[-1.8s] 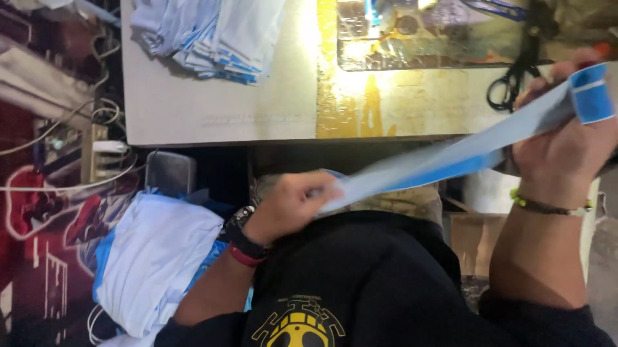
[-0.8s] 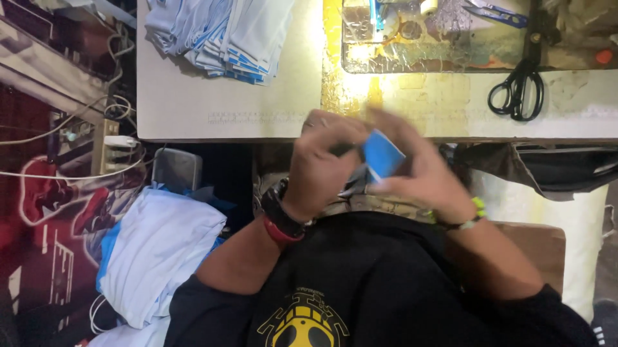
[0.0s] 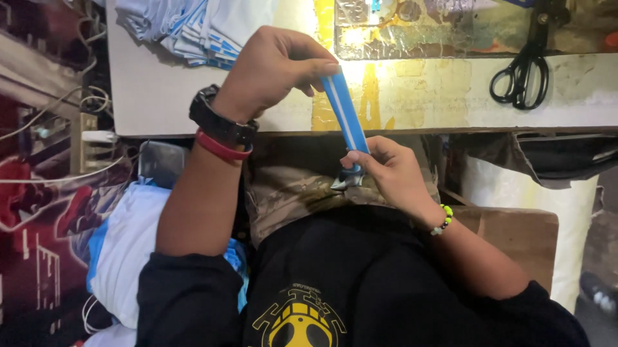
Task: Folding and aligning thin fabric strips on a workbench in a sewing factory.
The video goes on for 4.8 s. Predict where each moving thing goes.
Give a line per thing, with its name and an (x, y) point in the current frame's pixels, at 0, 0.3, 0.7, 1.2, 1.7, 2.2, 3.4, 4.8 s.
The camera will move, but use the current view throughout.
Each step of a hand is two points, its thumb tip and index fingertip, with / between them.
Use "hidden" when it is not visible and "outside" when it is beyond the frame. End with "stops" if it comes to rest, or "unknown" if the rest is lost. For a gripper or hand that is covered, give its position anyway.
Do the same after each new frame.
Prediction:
blue and white fabric strip: (351, 135) (349, 132) (352, 140) (354, 136) (355, 127) (368, 97) (372, 83) (364, 122)
left hand: (339, 65)/(340, 68) (368, 84)/(379, 59) (375, 79)/(375, 83) (357, 48)/(348, 60) (358, 36)/(345, 44) (373, 20)/(368, 21) (375, 27)/(363, 18) (364, 173)/(366, 176)
right hand: (350, 153)/(348, 159) (363, 118)/(371, 83) (358, 118)/(364, 103) (362, 142)/(366, 128) (356, 141)/(373, 140) (381, 103)/(374, 94) unknown

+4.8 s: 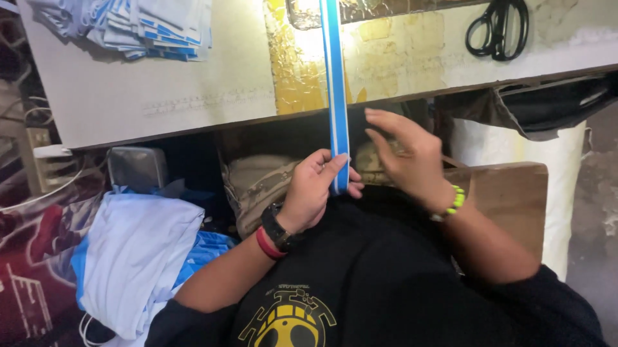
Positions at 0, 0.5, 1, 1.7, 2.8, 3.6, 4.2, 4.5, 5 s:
blue and white fabric strip: (337, 101) (336, 71) (336, 49) (335, 55) (326, 41) (331, 81) (332, 73) (332, 55) (333, 43)
left hand: (343, 156)/(346, 159) (343, 120)/(331, 104) (340, 127)/(358, 85) (342, 45)/(327, 8) (309, 46)/(319, 14) (339, 152)/(335, 160) (346, 86)/(338, 46) (329, 131)/(345, 84) (340, 44)/outside
right hand: (367, 132)/(365, 119) (355, 159)/(335, 146) (355, 159)/(341, 145) (342, 130)/(336, 123) (337, 20)/(323, 13) (356, 146)/(355, 137) (340, 148)/(326, 137) (343, 149)/(331, 137) (343, 124)/(334, 118)

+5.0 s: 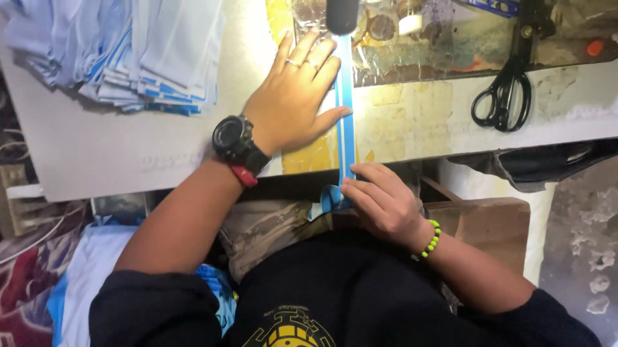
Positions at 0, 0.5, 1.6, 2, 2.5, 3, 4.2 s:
blue and white fabric strip: (346, 111) (341, 94) (338, 112) (340, 127) (342, 128) (341, 112) (334, 80)
left hand: (352, 110)/(337, 61) (344, 100)/(335, 64) (328, 207)/(325, 192) (349, 211)/(343, 217) (359, 141)/(351, 90) (349, 123)/(342, 72) (347, 128)/(321, 123)
right hand: (355, 197)/(343, 187) (355, 125)/(338, 127) (326, 242)/(338, 237) (355, 213)/(358, 204) (346, 210)/(336, 201) (348, 218)/(338, 202) (349, 74)/(334, 75)

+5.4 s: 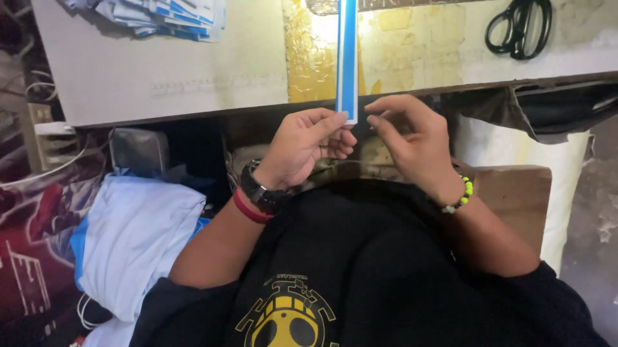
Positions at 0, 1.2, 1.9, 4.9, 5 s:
blue and white fabric strip: (348, 53) (349, 16) outside outside outside
left hand: (344, 115)/(350, 126) (355, 35)/outside (345, 20)/outside outside outside
right hand: (371, 116)/(372, 103) (357, 136)/(352, 130) (345, 35)/(347, 41) outside/(572, 22) outside/(572, 24)

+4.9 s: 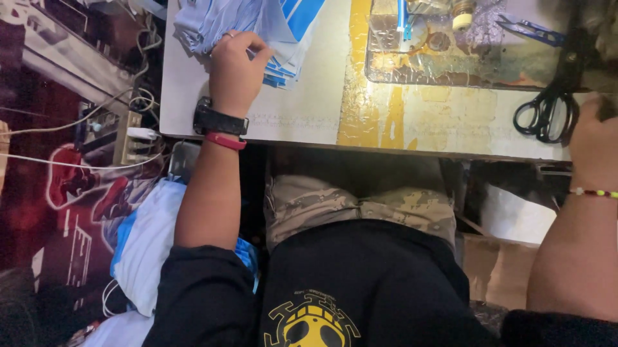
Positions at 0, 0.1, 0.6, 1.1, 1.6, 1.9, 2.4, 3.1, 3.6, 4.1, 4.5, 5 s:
blue and white fabric strip: (293, 21) (296, 19) (316, 27) (383, 187) (362, 188) (377, 166) (378, 158) (392, 121) (393, 121) (392, 130) (389, 127) (387, 161)
left hand: (268, 50)/(265, 54) (270, 42)/(265, 46) (406, 80)/(402, 96) (435, 107)/(412, 99) (429, 112)/(417, 116) (420, 131)/(413, 117) (403, 92)/(402, 92) (401, 49)/(392, 40) (395, 58)/(400, 53) (409, 57)/(400, 44) (408, 49)/(400, 30) (384, 166)/(373, 179)
right hand: (596, 92)/(603, 116) (594, 93)/(603, 118) (550, 122)/(592, 81) (402, 179)/(411, 147) (401, 133)/(418, 120) (406, 128)/(410, 132) (384, 146)/(377, 153) (404, 110)/(398, 102) (403, 100)/(397, 93) outside (439, 170)/(434, 167) (369, 226)/(386, 230)

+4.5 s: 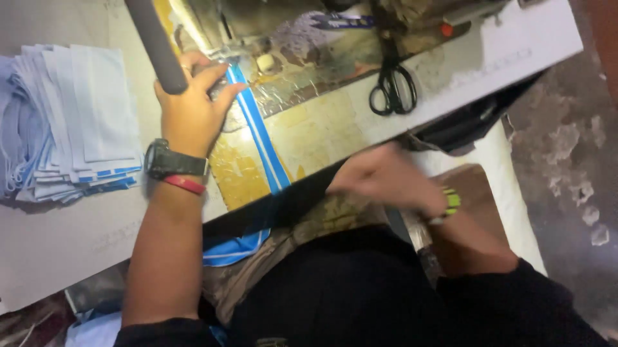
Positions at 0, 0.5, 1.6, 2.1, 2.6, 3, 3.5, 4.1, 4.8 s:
blue and white fabric strip: (271, 164) (287, 197) (281, 182) (278, 181) (268, 160) (265, 164) (258, 163) (275, 180) (264, 164)
left hand: (243, 85)/(225, 69) (285, 209)/(285, 219) (281, 139)/(254, 89) (267, 127)/(242, 93) (264, 127)/(241, 98) (252, 119)/(242, 101) (234, 144)/(235, 124) (293, 223)/(301, 224) (280, 191)/(272, 182)
right hand: (334, 187)/(330, 183) (305, 266)/(322, 259) (297, 223)/(283, 214) (298, 229)/(287, 221) (277, 185)/(271, 184) (270, 137)/(255, 147) (257, 130)/(246, 121) (306, 271)/(304, 260) (293, 235)/(279, 225)

